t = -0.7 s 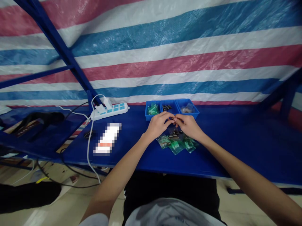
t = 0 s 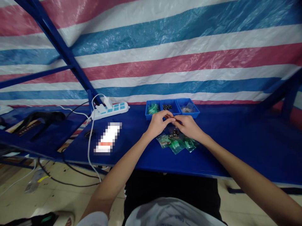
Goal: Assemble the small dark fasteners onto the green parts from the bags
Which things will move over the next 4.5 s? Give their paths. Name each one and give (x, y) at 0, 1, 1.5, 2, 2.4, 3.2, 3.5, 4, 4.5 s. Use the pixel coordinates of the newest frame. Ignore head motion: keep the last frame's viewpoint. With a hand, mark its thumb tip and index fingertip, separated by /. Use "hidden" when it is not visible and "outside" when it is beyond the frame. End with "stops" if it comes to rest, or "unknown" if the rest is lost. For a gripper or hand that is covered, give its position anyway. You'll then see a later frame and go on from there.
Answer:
left hand: (175, 118)/(173, 119) (173, 117)/(173, 116) (171, 115)/(173, 118) (169, 116)/(171, 115) (166, 119)/(168, 119) (158, 127)/(161, 128) (163, 130)/(162, 130) (171, 121)/(169, 121) (173, 118)/(171, 119)
right hand: (172, 121)/(172, 125) (174, 120)/(173, 125) (172, 118)/(173, 119) (176, 116)/(177, 115) (175, 115)/(175, 110) (171, 124)/(168, 126) (171, 125)/(168, 126) (170, 124)/(170, 125) (171, 120)/(171, 122)

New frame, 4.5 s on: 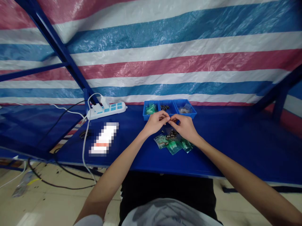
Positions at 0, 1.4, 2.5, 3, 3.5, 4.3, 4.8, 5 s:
small clear plastic bag: (169, 122) (172, 121) (172, 118) (171, 118) (172, 118) (172, 119) (177, 116) hidden
left hand: (171, 119)/(169, 119) (171, 119)/(169, 121) (171, 120)/(173, 118) (171, 118)/(169, 120) (169, 120)/(173, 115) (171, 119)/(170, 123) (168, 116)/(172, 113) (165, 115)/(169, 113)
right hand: (169, 121)/(169, 123) (171, 121)/(171, 126) (172, 116)/(175, 125) (171, 119)/(169, 119) (172, 117)/(172, 120) (172, 117)/(172, 118) (176, 112)/(180, 114) (179, 109)/(178, 104)

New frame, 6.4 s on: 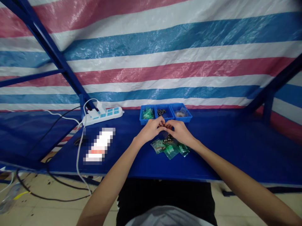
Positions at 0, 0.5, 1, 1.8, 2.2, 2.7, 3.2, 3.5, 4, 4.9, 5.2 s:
left hand: (166, 128)/(165, 126) (164, 125)/(165, 124) (167, 125)/(165, 125) (164, 125)/(168, 122) (165, 123)/(167, 123) (166, 122)/(168, 121) (166, 121)/(166, 122) (167, 121)/(164, 126) (167, 123)/(166, 129) (165, 120)/(165, 124) (165, 122)/(167, 123)
right hand: (166, 128)/(165, 130) (165, 125)/(165, 126) (168, 123)/(166, 123) (166, 123)/(166, 126) (166, 122)/(166, 129) (167, 119)/(164, 128) (168, 120)/(166, 126) (165, 125)/(166, 128) (168, 122)/(166, 123) (166, 123)/(168, 120) (168, 121)/(170, 121)

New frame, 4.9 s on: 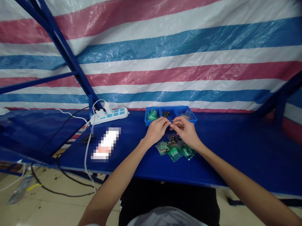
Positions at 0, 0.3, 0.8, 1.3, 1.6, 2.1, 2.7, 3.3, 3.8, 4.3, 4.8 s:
small clear plastic bag: hidden hidden hidden hidden (171, 136) (170, 131) (170, 126) (171, 125) stops
left hand: (170, 122)/(170, 126) (170, 124)/(171, 125) (166, 125)/(168, 125) (170, 138)/(167, 135) (170, 138)/(167, 138) (168, 128)/(167, 129) (170, 130)/(171, 123) (168, 124)/(169, 126) (167, 125)/(168, 127) (170, 125)/(170, 125) (171, 129)/(172, 120)
right hand: (171, 125)/(172, 123) (173, 123)/(175, 124) (179, 117)/(175, 114) (172, 134)/(171, 134) (172, 135)/(172, 135) (173, 132)/(171, 130) (173, 126)/(173, 126) (172, 126)/(171, 126) (171, 126)/(170, 127) (173, 124)/(172, 122) (171, 124)/(173, 129)

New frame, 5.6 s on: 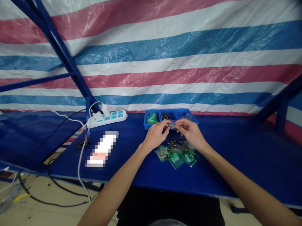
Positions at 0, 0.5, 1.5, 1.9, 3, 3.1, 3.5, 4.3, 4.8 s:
small clear plastic bag: (172, 126) (186, 119) hidden hidden hidden hidden hidden hidden hidden
left hand: (169, 128)/(172, 123) (167, 130)/(170, 127) (168, 134)/(170, 132) (170, 133)/(170, 133) (169, 132)/(172, 128) (169, 131)/(171, 129) (170, 130)/(172, 127) (170, 128)/(171, 131) (170, 131)/(169, 132)
right hand: (174, 126)/(175, 125) (188, 120)/(187, 117) (177, 132)/(175, 133) (173, 131)/(170, 132) (172, 130)/(171, 134) (172, 130)/(171, 134) (173, 130)/(171, 130) stops

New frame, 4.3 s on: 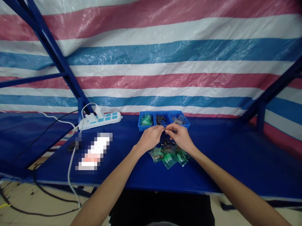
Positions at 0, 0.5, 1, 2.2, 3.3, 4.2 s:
left hand: (163, 130)/(164, 132) (164, 133)/(163, 134) (165, 131)/(164, 134) (163, 129)/(167, 128) (163, 132)/(166, 133) (166, 138)/(167, 138)
right hand: (166, 131)/(165, 130) (168, 130)/(164, 132) (167, 132)/(166, 134) (166, 130)/(165, 135) (168, 128)/(169, 127) (180, 151)/(181, 145)

